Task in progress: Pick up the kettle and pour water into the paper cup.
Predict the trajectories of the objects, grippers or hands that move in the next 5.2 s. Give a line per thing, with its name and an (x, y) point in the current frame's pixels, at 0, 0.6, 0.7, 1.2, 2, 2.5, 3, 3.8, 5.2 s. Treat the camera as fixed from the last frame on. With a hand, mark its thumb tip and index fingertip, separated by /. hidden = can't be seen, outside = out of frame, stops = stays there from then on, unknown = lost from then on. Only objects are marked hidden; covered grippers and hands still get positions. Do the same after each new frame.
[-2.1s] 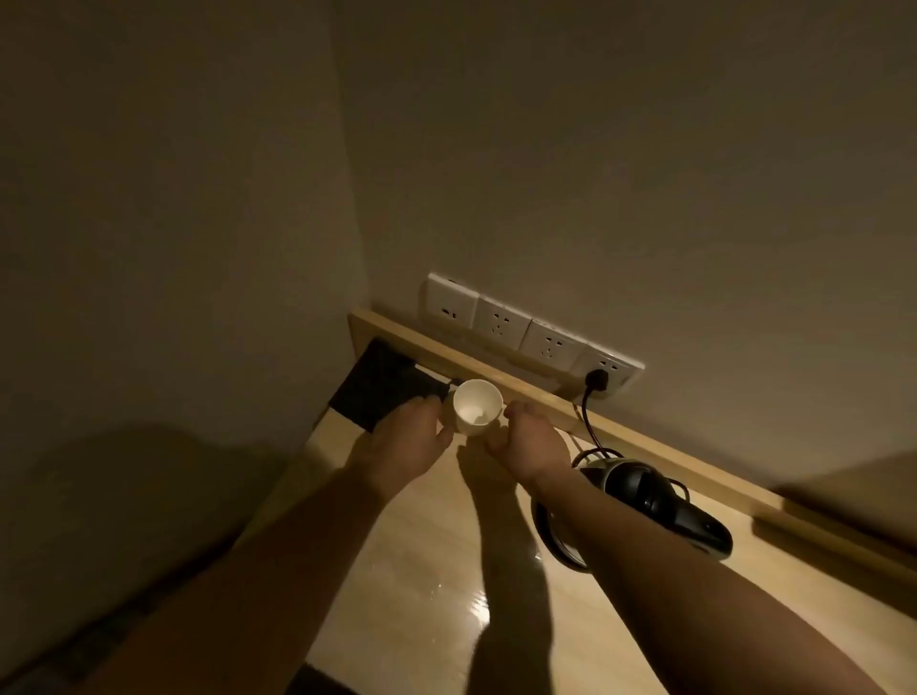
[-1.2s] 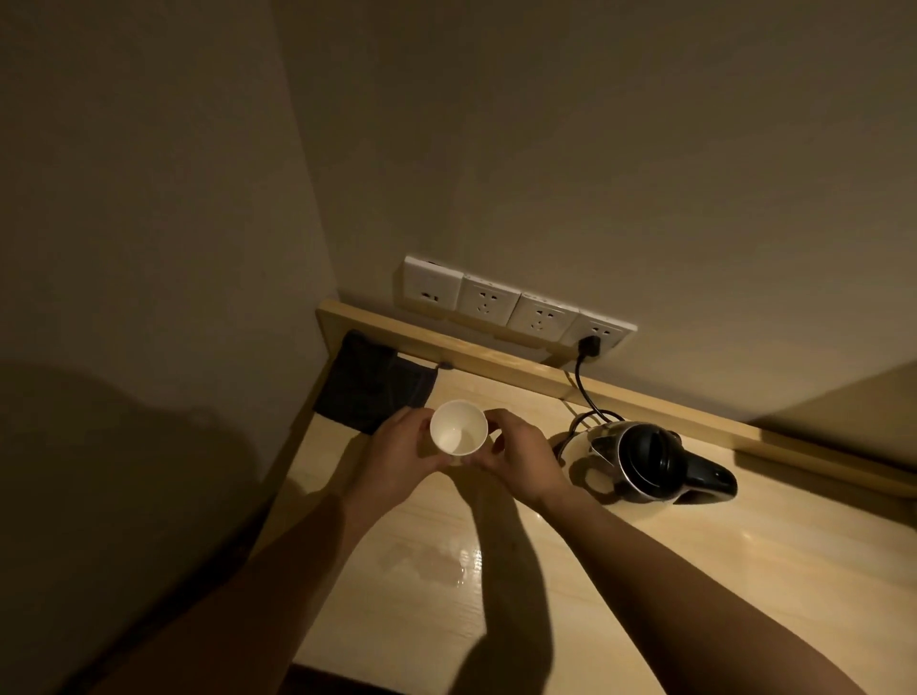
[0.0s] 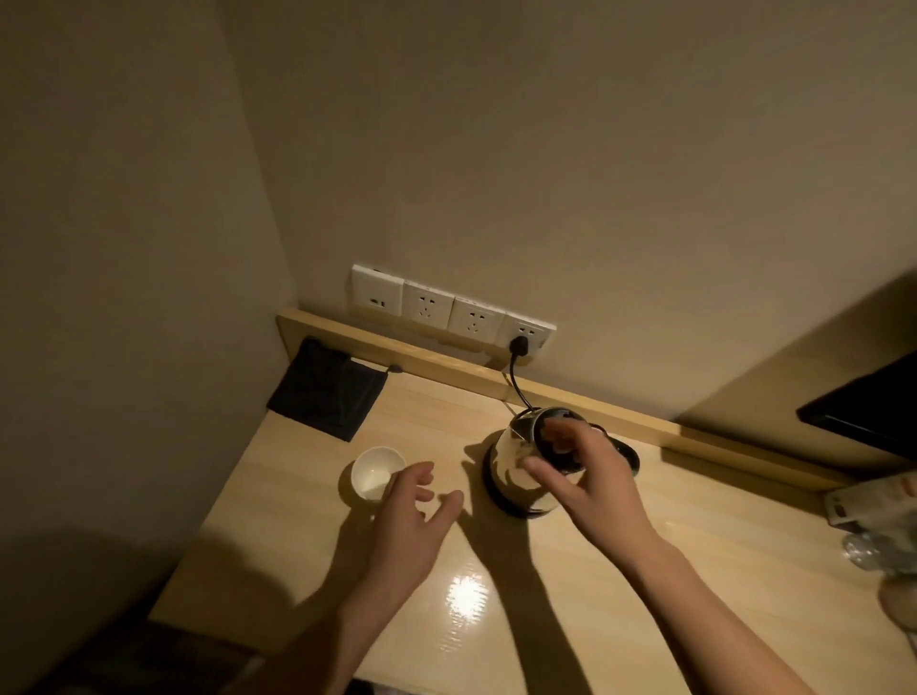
steel kettle with black handle: (545, 456) (557, 455) (555, 455) (531, 457) (462, 482) (470, 476) (477, 476) (483, 479) (473, 481)
left hand: (457, 494)/(436, 462) (575, 489)/(538, 462) (569, 490)/(541, 467) (551, 489)/(516, 448) (468, 503)/(443, 488) (475, 496)/(455, 487) (478, 494)/(461, 484) (477, 495)/(465, 484) (483, 503)/(462, 486)
right hand: (529, 461)/(539, 422) (589, 469)/(580, 422) (589, 470)/(582, 422) (561, 464)/(552, 416) (463, 468)/(456, 425) (461, 463)/(456, 426) (459, 460)/(457, 424) (453, 461)/(454, 423) (475, 470)/(468, 428)

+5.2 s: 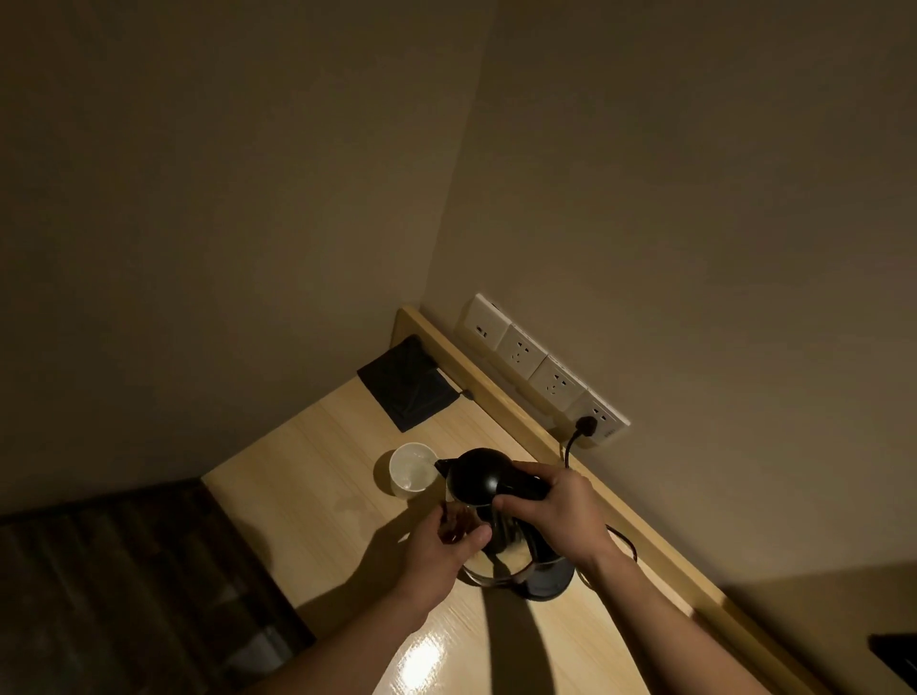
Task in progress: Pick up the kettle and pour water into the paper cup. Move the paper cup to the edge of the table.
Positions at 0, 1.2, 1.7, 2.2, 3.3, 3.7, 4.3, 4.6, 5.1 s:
white paper cup: (413, 470) (413, 470) (413, 470) (413, 470) (414, 470) (418, 467) (469, 406) (476, 401) (477, 402)
steel kettle with black handle: (489, 512) (564, 527) (572, 534) (573, 534) (582, 540) stops
left hand: (488, 535)/(477, 510) (576, 566)/(557, 537) (583, 575)/(556, 547) (579, 575)/(563, 552) (402, 497)/(413, 441) (409, 491)/(423, 446) (458, 422)/(475, 389) (468, 414)/(484, 383) (438, 397)/(444, 379)
right hand: (496, 499)/(507, 463) (599, 556)/(614, 516) (608, 566)/(629, 525) (610, 568)/(631, 524) (408, 492)/(439, 460) (404, 475)/(431, 454) (458, 414)/(483, 400) (469, 411)/(490, 397) (451, 461)/(487, 450)

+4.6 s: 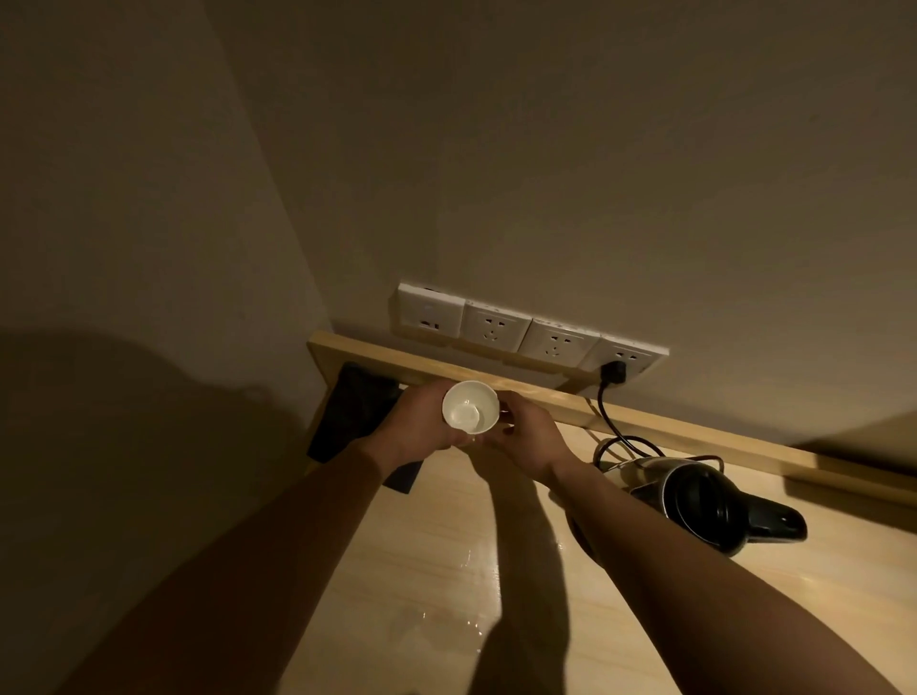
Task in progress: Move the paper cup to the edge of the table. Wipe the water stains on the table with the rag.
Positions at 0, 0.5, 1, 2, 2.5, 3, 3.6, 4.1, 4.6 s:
dark gray rag: (358, 418) (358, 418) (376, 425) (376, 429) (334, 555) outside (440, 493) (428, 539) (395, 664)
left hand: (474, 439)/(469, 385) (424, 432)/(418, 404) (419, 451)/(409, 399) (415, 455)/(414, 409) (371, 586)/(371, 530) outside/(349, 690) (482, 510)/(476, 463) (465, 572)/(460, 513) outside/(425, 634)
right hand: (473, 435)/(485, 397) (488, 507)/(516, 461) outside/(526, 612) outside/(529, 611) outside/(528, 618) outside/(529, 620) outside/(529, 612) outside/(528, 612) outside/(529, 618)

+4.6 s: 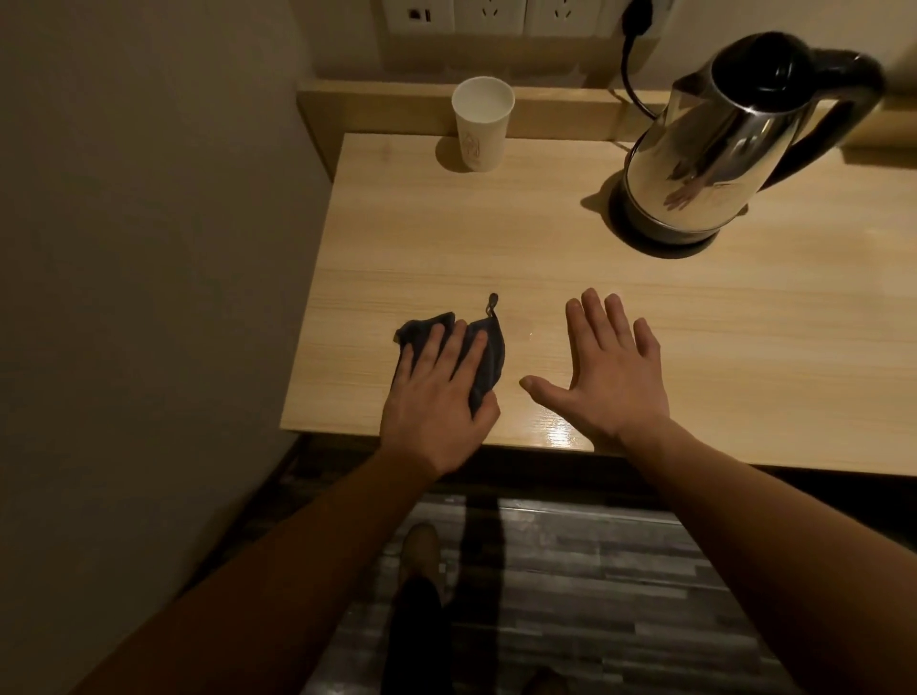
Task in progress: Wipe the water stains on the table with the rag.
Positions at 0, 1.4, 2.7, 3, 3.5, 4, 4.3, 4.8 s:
dark gray rag: (451, 361) (510, 205) (524, 356) (525, 407) (644, 319) (551, 199) (571, 253) (596, 383)
left hand: (489, 388)/(476, 330) (435, 263)/(414, 222) (441, 269)/(416, 224) (460, 291)/(439, 242) (501, 324)/(477, 275) stops
right hand: (527, 369)/(578, 296) (515, 258)/(547, 204) (476, 368)/(489, 309) (501, 420)/(498, 382) (663, 262)/(617, 273) (515, 209)/(519, 176) (538, 264)/(536, 227) (571, 407)/(558, 359)

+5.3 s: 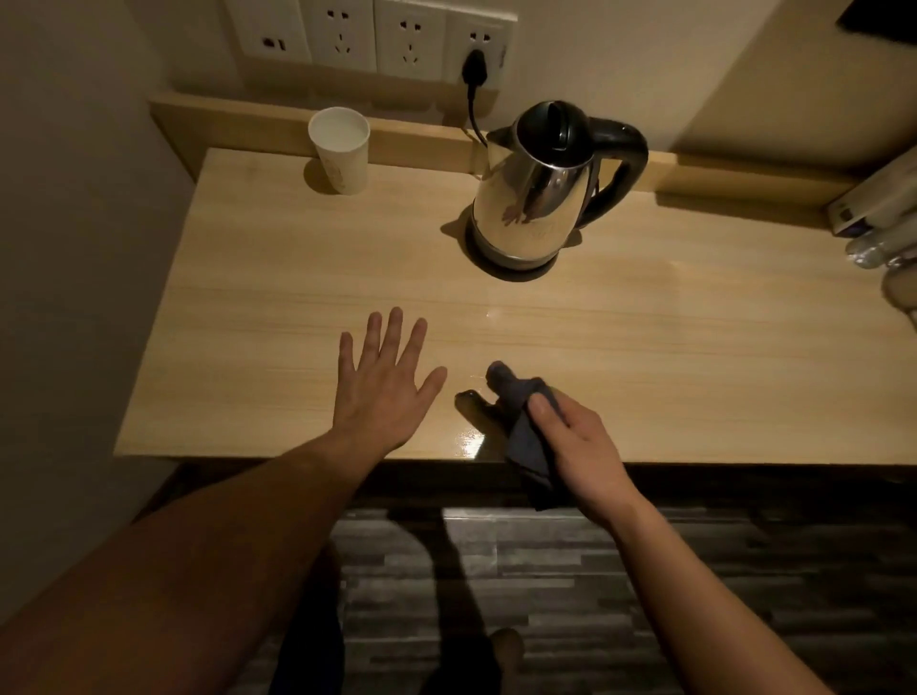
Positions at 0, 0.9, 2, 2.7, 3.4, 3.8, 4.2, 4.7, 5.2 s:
dark gray rag: (526, 430) (516, 342) (594, 257) (562, 358) (407, 435) (190, 358) (228, 241) (239, 178) (259, 174)
left hand: (439, 364)/(416, 316) (440, 362)/(418, 312) (435, 362)/(415, 313) (434, 361)/(414, 314) (338, 330)/(390, 359) (176, 294)/(205, 290) (175, 207)/(197, 195) (180, 135)/(189, 147) (222, 153)/(215, 155)
right hand: (529, 394)/(505, 399) (483, 371)/(469, 332) (590, 273)/(582, 248) (538, 389)/(518, 352) (454, 382)/(422, 379) (197, 251)/(163, 291) (274, 188)/(253, 188) (266, 144)/(269, 157) (278, 171)/(296, 147)

